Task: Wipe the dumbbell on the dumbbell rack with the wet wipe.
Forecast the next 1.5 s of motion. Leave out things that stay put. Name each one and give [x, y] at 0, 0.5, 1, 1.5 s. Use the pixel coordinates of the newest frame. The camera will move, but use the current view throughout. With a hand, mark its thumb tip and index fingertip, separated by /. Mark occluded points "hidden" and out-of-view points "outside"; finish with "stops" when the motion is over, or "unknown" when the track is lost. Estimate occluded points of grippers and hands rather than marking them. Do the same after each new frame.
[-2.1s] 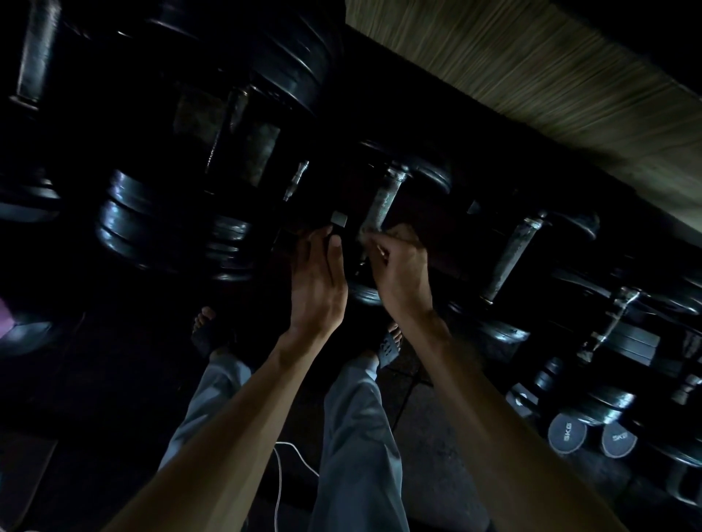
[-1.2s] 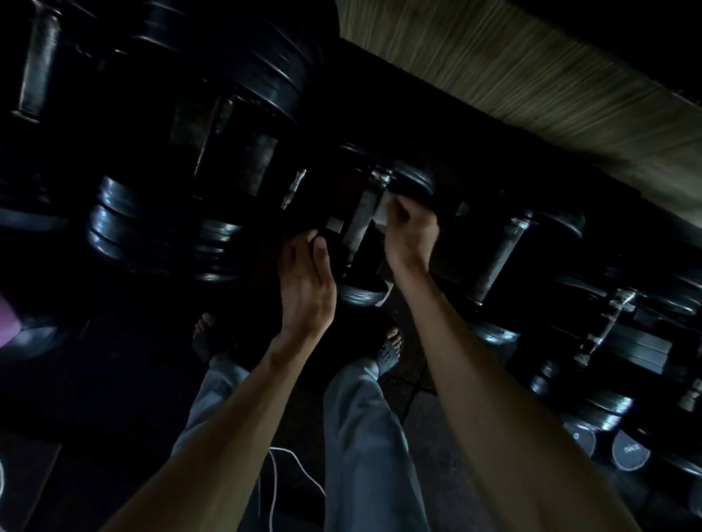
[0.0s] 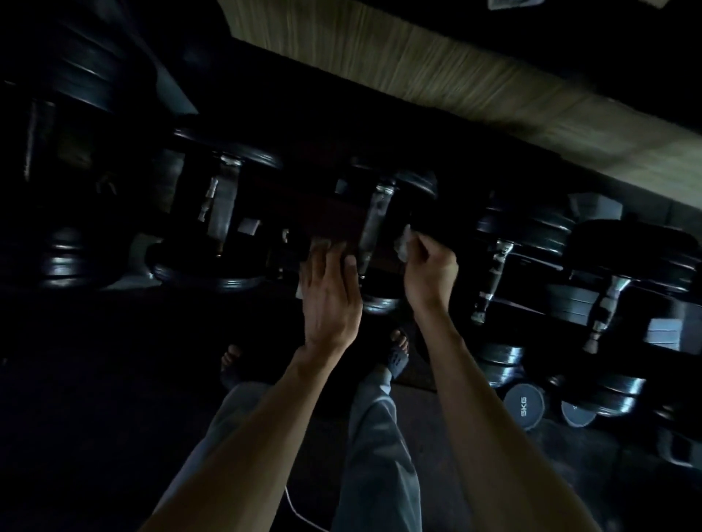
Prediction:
white wet wipe: [404, 243] [381, 253] [395, 208] [386, 230]
right hand: [411, 231]/[400, 249] [385, 240]/[384, 263] [402, 198]/[396, 221] [393, 221]/[386, 243]

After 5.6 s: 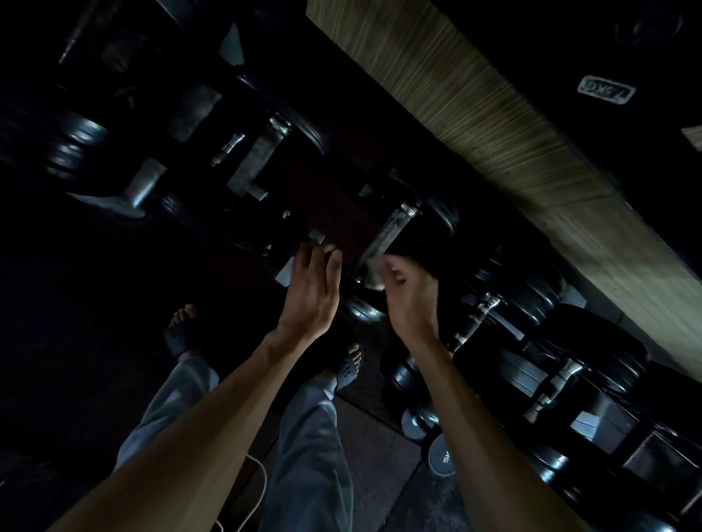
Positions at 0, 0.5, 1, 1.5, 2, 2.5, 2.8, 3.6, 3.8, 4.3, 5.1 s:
white wet wipe: [375, 272] [363, 272] [371, 218] [372, 225] [368, 236] [352, 256] [358, 239] [345, 265] [385, 277] [513, 367] [499, 321]
left hand: [323, 261]/[335, 254] [338, 249]/[328, 241] [335, 251]/[327, 252] [329, 259]/[332, 250] [330, 256]/[333, 249] [330, 257]/[335, 250] [329, 256]/[335, 249] [327, 254]/[323, 243] [337, 262]/[324, 248] [457, 364]/[444, 337] [445, 351]/[442, 337]
right hand: [381, 262]/[375, 255] [362, 278]/[355, 267] [385, 230]/[377, 217] [385, 233]/[379, 225] [381, 248]/[373, 236] [355, 250]/[357, 255] [356, 235]/[361, 238] [340, 259]/[340, 269] [390, 260]/[381, 265] [524, 367]/[519, 364] [506, 313]/[494, 321]

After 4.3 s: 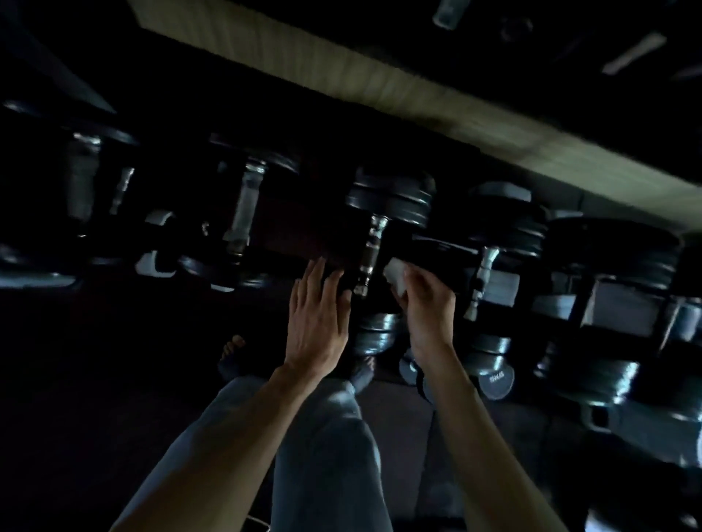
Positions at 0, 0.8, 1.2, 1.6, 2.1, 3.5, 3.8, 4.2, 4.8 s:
white wet wipe: [395, 273] [392, 238] [389, 242] [382, 262] [389, 240] [374, 247] [362, 290] [361, 234] [354, 264]
left hand: [344, 291]/[337, 273] [341, 285]/[345, 275] [342, 286]/[347, 276] [342, 287]/[348, 280] [342, 289]/[348, 281] [335, 286]/[335, 278] [327, 285]/[333, 283] [334, 284]/[332, 277] [334, 285]/[333, 278]
right hand: [407, 268]/[398, 267] [396, 228]/[386, 239] [389, 238]/[387, 249] [381, 256]/[379, 266] [395, 232]/[386, 247] [374, 260]/[367, 250] [369, 289]/[361, 288] [391, 247]/[357, 230] [370, 267]/[355, 263]

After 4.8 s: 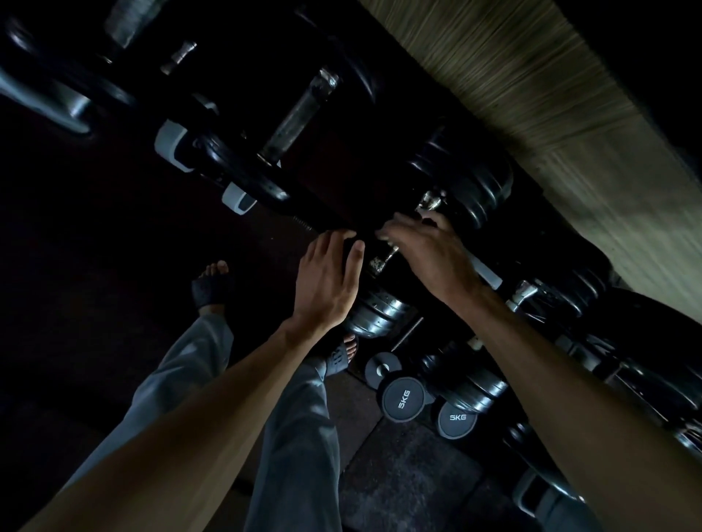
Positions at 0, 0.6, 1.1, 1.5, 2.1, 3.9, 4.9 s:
white wet wipe: [384, 233] [393, 223] [378, 236] hidden hidden hidden [528, 308]
left hand: [356, 242]/[354, 237] [356, 242]/[355, 239] [355, 242]/[356, 239] [353, 242]/[352, 239] [345, 241]/[346, 237] [351, 244]/[346, 240] [488, 338]/[469, 312]
right hand: [399, 243]/[385, 233] [400, 248]/[393, 231] [387, 244]/[378, 234] [369, 235]/[369, 238] [360, 245]/[369, 254] [364, 248]/[362, 250] [541, 301]/[529, 298]

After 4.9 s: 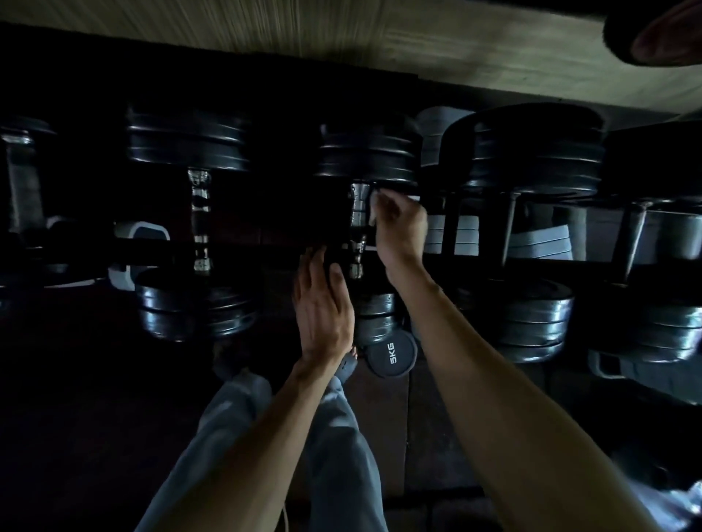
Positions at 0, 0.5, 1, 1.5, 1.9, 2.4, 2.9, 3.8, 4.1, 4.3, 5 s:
white wet wipe: [374, 207] [375, 205] [372, 223] [375, 242] [368, 225] [369, 215] [353, 213] [361, 248] [341, 212] [340, 223] [341, 228]
left hand: [333, 265]/[323, 250] [329, 266]/[333, 250] [329, 272]/[324, 250] [330, 276]/[331, 257] [331, 276]/[332, 257] [329, 274]/[332, 257] [327, 271]/[329, 257] [313, 276]/[313, 261] [314, 273]/[315, 261] stops
right hand: [377, 193]/[371, 197] [383, 190]/[371, 211] [382, 223]/[370, 235] [375, 242]/[367, 250] [370, 227]/[363, 227] [374, 217]/[367, 211] [363, 221]/[352, 202] [365, 246]/[352, 239] [371, 211]/[334, 206] [353, 228]/[344, 225] [362, 236]/[357, 238]

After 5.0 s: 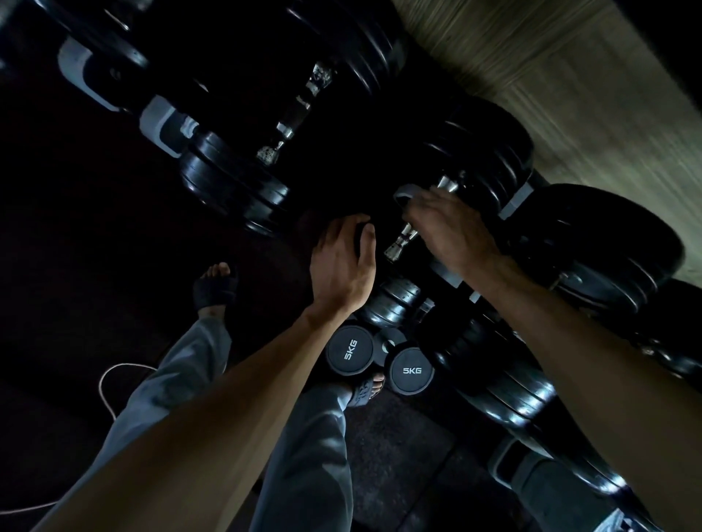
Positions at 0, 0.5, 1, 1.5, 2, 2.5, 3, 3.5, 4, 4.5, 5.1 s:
white wet wipe: [406, 204] hidden hidden hidden [395, 213] [421, 234] [424, 230] [413, 251] [415, 246] [413, 253] [570, 313]
left hand: [368, 225]/[370, 220] [341, 226]/[352, 221] [340, 226]/[355, 221] [342, 226]/[355, 222] [342, 224]/[354, 219] [340, 224]/[353, 217] [343, 221]/[354, 220] [357, 219]/[353, 218] [363, 218]/[355, 218] [360, 217]/[351, 218] [525, 318]/[504, 295]
right hand: [419, 223]/[413, 222] [385, 212]/[391, 223] [398, 213]/[397, 208] [379, 233]/[389, 236] [396, 209]/[391, 211] [424, 229]/[420, 238] [437, 218]/[429, 225] [411, 242]/[410, 247] [419, 234]/[417, 240] [419, 240]/[414, 252] [593, 307]/[581, 298]

